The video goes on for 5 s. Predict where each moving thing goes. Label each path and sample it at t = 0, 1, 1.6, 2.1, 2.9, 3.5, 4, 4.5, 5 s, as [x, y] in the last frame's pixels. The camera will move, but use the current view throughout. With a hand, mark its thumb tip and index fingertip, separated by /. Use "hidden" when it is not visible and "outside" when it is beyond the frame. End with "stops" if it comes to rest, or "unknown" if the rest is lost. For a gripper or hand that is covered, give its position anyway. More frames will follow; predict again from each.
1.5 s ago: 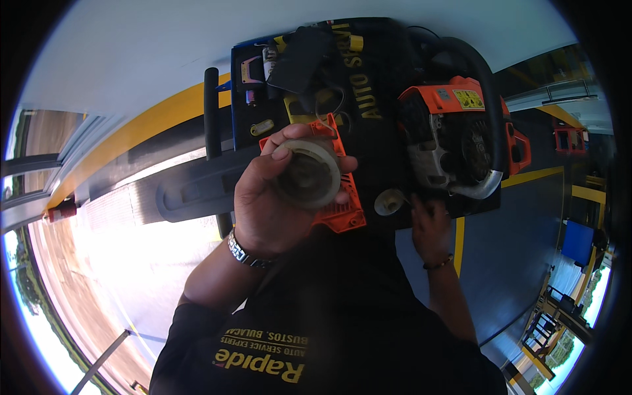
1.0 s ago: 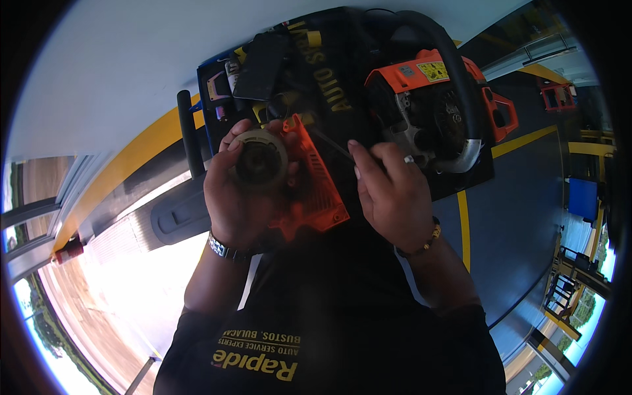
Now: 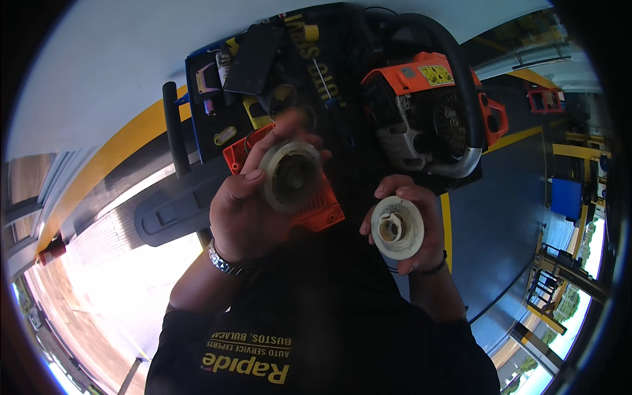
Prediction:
cream starter pulley with coil spring and cord: [291, 177] [295, 198] [288, 240] [291, 187] [307, 186] [326, 187] [308, 171] [333, 157] [358, 106]
cream plastic flanged ratchet hub: [396, 227] [353, 206] [340, 237] [320, 188] [323, 183] [335, 187] hidden hidden hidden
left hand: [249, 174]/[294, 117] [275, 239]/[299, 135] [267, 290]/[294, 216] [271, 221]/[292, 132] [308, 238]/[301, 144] [343, 236]/[334, 165] [330, 219]/[347, 179] [355, 182]/[372, 115] [375, 123]/[376, 72]
right hand: [401, 280]/[397, 189] [327, 264]/[347, 171] [316, 264]/[328, 213] [295, 240]/[316, 149] [332, 166]/[319, 178] [350, 145]/[322, 154] [334, 140]/[294, 136] [355, 116]/[319, 114] [381, 91]/[348, 96]

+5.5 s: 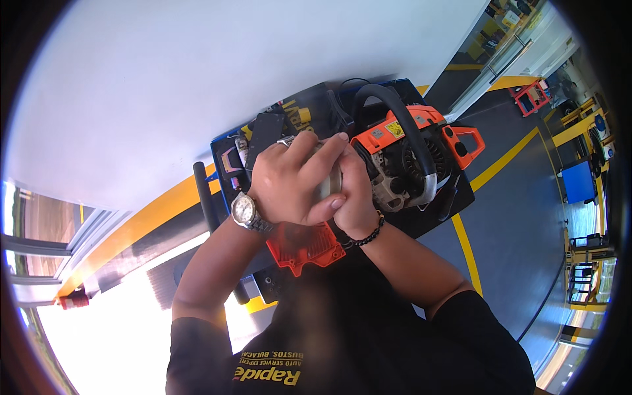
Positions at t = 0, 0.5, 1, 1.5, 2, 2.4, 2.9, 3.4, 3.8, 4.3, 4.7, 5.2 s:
cream starter pulley with coil spring and cord: [329, 180] [330, 177] [315, 155] [308, 225] [319, 224] [326, 212] [301, 211] [238, 222] [270, 236] [273, 234] [260, 235] [279, 232]
cream plastic flanged ratchet hub: hidden hidden [327, 149] [333, 218] [341, 219] [334, 233] [300, 238] [230, 237] [262, 251] [265, 248] [254, 251] [271, 249]
screwdriver with blue and black handle: [325, 171] [325, 171] [325, 171] [325, 171] [325, 171] [325, 171] [325, 171] [325, 171] [323, 173] [391, 248] [372, 284] [381, 292]
left hand: [345, 196]/[343, 134] [342, 193]/[336, 123] [323, 177]/[305, 112] [321, 257]/[288, 164] [325, 280]/[314, 160] [335, 284]/[329, 188] [343, 251]/[266, 183] [250, 235]/[224, 200] [305, 254]/[256, 214] [318, 272]/[259, 213] [306, 285]/[243, 214] [325, 288]/[261, 208]
right hand: [327, 160]/[315, 158] [340, 168]/[327, 136] [323, 169]/[315, 134] [308, 260]/[318, 176] [347, 277]/[338, 168] [325, 263]/[367, 167] [300, 253]/[334, 193] [358, 212]/[353, 194] [351, 205]/[341, 187] [487, 311]/[498, 229] [456, 349]/[471, 276] [460, 357]/[475, 287]

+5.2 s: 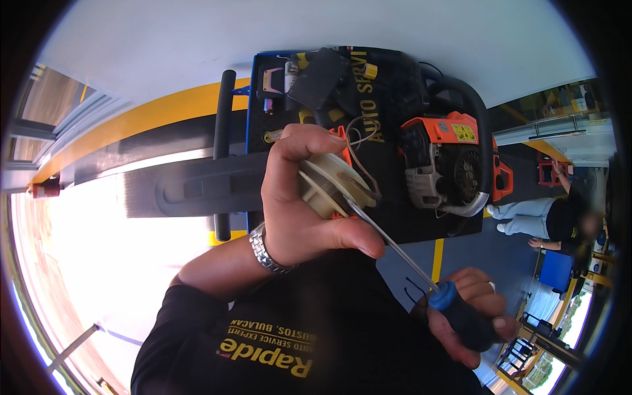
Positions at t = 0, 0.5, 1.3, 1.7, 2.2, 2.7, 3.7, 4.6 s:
cream starter pulley with coil spring and cord: [341, 180] [372, 208] [386, 222] [385, 250] [389, 241] hidden hidden hidden
cream plastic flanged ratchet hub: [321, 197] [351, 220] [365, 227] [370, 247] hidden hidden hidden hidden
screwdriver with blue and black handle: [441, 294] [436, 324] [419, 343] [443, 307] [495, 245] [473, 229] [428, 235] [426, 241]
left hand: [368, 267]/[328, 142] [371, 290]/[369, 174] [391, 291]/[386, 184] [382, 283]/[385, 217] [391, 252]/[398, 230] [382, 239]/[384, 220] [401, 245]/[385, 228] [401, 239]/[396, 226]
right hand: [459, 377]/[503, 317] outside/[453, 375] outside outside/[450, 372] [495, 318]/[491, 286] [481, 279]/[470, 254] [485, 265]/[453, 251] [481, 277]/[444, 243]

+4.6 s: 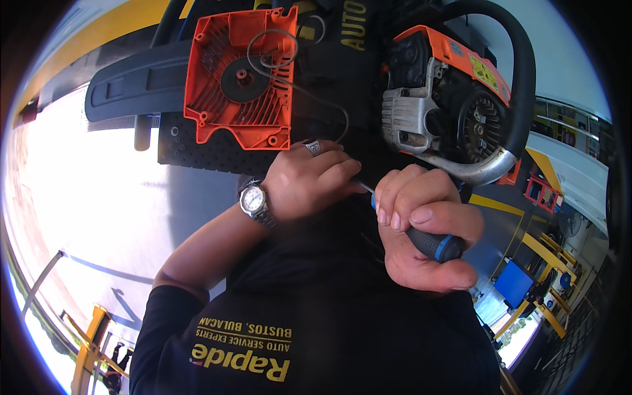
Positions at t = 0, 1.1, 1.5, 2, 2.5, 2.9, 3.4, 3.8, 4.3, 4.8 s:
cream starter pulley with coil spring and cord: hidden hidden hidden [332, 176] [328, 186] [331, 190] [324, 193] [363, 174] [402, 150] [413, 152]
cream plastic flanged ratchet hub: hidden hidden hidden hidden hidden hidden hidden [348, 176] [380, 163] [388, 166]
screwdriver with blue and black handle: [377, 197] [426, 320] [386, 187] [421, 214] [410, 214] [401, 216] [391, 235] [422, 250] [423, 257] [415, 245]
left hand: [355, 187]/[351, 165] [351, 175]/[356, 167] [346, 181]/[355, 164] [342, 184]/[350, 155] [339, 188]/[338, 173] [340, 189]/[339, 176] [330, 209]/[339, 173] [365, 188]/[378, 137] [407, 140]/[438, 89] [413, 139]/[460, 103]
right hand: [463, 298]/[418, 214] [400, 358]/[441, 218] [363, 193]/[384, 165] [437, 237]/[443, 215] [426, 242]/[429, 220] [418, 245]/[420, 222] [411, 261]/[416, 232] [428, 281]/[443, 257] [419, 278]/[442, 276] [408, 266]/[430, 262]

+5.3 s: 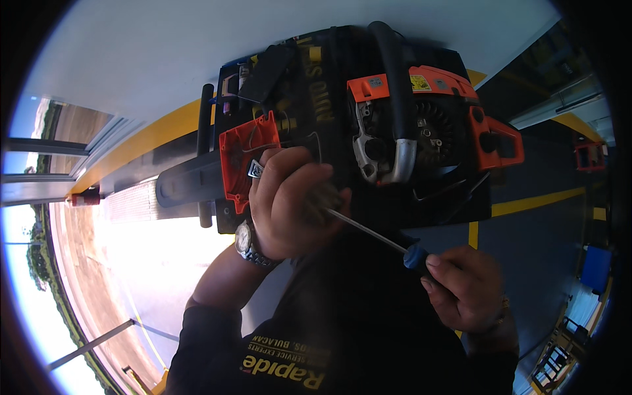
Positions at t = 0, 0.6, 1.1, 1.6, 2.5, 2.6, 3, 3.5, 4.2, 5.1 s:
cream starter pulley with coil spring and cord: [325, 197] [271, 163] [404, 227] [387, 219] [437, 224] [438, 221] [445, 214] [482, 187] [484, 180] [437, 222]
cream plastic flanged ratchet hub: [284, 192] [257, 191] [376, 237] [359, 226] [413, 251] [414, 252] [399, 252] [341, 213] [332, 213] [346, 213]
screwdriver with blue and black handle: [414, 256] [455, 250] [418, 138] [387, 151] [441, 147] [446, 147] [455, 141] [469, 112] [488, 104] [462, 133]
left hand: [337, 188]/[326, 166] [331, 179]/[234, 113] [393, 312]/[399, 175] [379, 261]/[373, 184] [416, 257]/[435, 207] [409, 250]/[436, 206] [394, 270]/[412, 210] [342, 224]/[344, 196] [332, 231]/[337, 206] [362, 252]/[352, 231]
right hand: [424, 281]/[428, 259] [454, 280]/[457, 240] [406, 277]/[396, 145] [375, 264]/[375, 159] [438, 276]/[424, 166] [436, 269]/[431, 164] [488, 235]/[440, 143] [532, 171]/[473, 112] [538, 197]/[488, 102] [502, 245]/[438, 137]

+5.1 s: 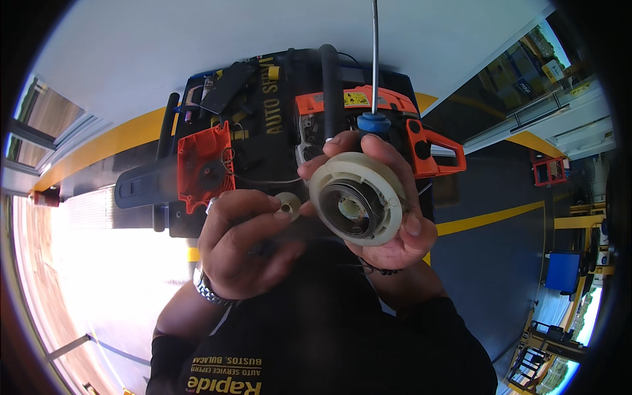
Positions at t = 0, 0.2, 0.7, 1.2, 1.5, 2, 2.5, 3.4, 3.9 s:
cream starter pulley with coil spring and cord: [357, 198] [355, 199] [356, 193] [353, 195] [358, 187] [350, 183] [330, 186] [330, 188] [323, 183]
screwdriver with blue and black handle: [374, 122] [351, 122] [356, 124] [364, 130] [383, 127] [380, 127] [356, 127] [330, 124] [344, 122]
left hand: [298, 243]/[285, 215] [342, 253]/[313, 179] [354, 242]/[326, 157] [348, 252]/[300, 168] [353, 250]/[315, 160] [351, 249]/[316, 168] [325, 224]/[300, 170] [327, 226]/[295, 155] [310, 224]/[288, 157]
right hand: [424, 217]/[356, 128] [428, 194]/[345, 126] [431, 169]/[361, 125] [393, 230]/[354, 141] [385, 223]/[363, 139] [358, 220]/[361, 137] [332, 225]/[339, 137] [369, 200]/[321, 138] [337, 217]/[329, 133]

